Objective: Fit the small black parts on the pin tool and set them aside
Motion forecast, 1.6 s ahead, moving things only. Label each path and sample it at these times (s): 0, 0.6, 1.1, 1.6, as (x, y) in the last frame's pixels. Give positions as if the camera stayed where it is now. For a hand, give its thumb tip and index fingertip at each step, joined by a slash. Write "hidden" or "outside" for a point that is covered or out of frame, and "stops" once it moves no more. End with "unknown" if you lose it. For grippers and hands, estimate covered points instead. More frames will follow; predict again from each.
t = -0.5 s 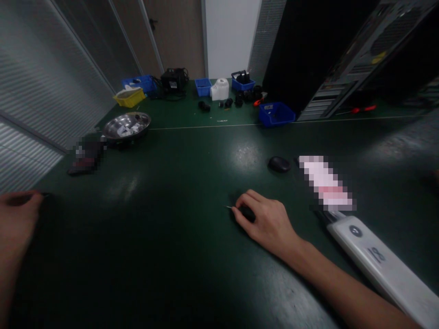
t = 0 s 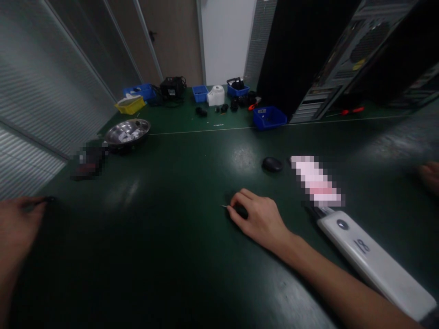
small black part: hidden (147, 184) (216, 201) (216, 208)

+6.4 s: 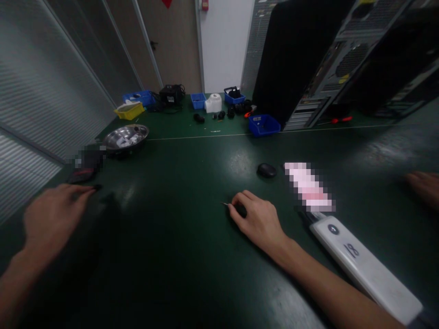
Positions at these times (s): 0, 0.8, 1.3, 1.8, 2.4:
small black part: (94, 188) (213, 203) (216, 205) (217, 207) (219, 205)
left hand: (92, 192)/(93, 190) (214, 206)/(219, 199) (214, 206)/(219, 202) (216, 210)/(223, 207) (212, 211)/(225, 198)

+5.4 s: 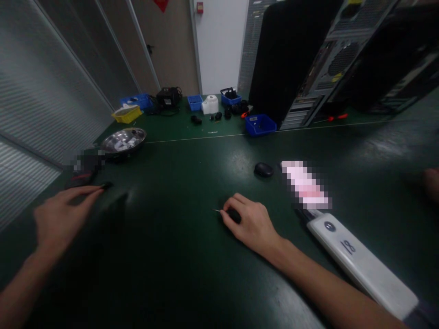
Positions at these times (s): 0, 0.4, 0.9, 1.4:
small black part: (104, 186) (213, 208) (211, 210) (212, 213)
left hand: (112, 192)/(111, 187) (207, 213)/(213, 210) (204, 213)/(213, 208) (207, 217)/(216, 211)

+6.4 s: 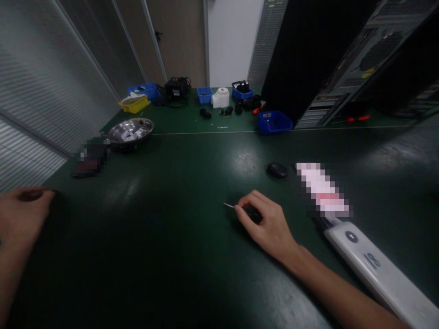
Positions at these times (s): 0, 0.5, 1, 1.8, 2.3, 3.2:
right hand: (239, 208)/(239, 210) (239, 208)/(239, 211) (239, 208)/(239, 210) (237, 212)/(239, 213) (234, 216)/(234, 217) (237, 211)/(238, 212)

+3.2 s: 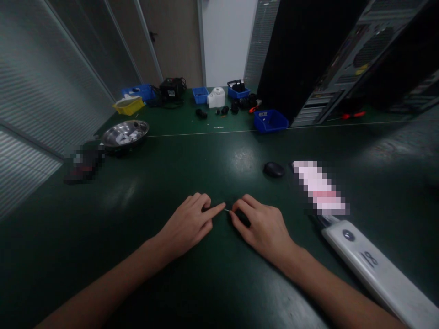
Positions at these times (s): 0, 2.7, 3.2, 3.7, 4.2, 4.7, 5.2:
small black part: (217, 210) hidden hidden (112, 188) (215, 209) (217, 216) (220, 218)
right hand: (233, 213)/(235, 214) (236, 213)/(238, 215) (236, 213)/(237, 215) (241, 203)/(240, 215) (234, 213)/(233, 214) (230, 219)/(229, 219) (229, 219)/(228, 218)

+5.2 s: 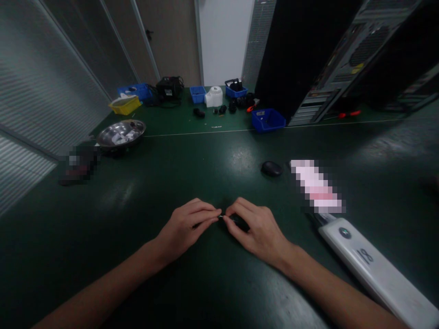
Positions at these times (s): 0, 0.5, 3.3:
small black part: (218, 218) (220, 208) (95, 190)
left hand: (212, 221)/(224, 212) (207, 219)/(223, 202) (90, 195)/(89, 192)
right hand: (227, 219)/(226, 218) (234, 211)/(235, 213) (234, 211)/(235, 213)

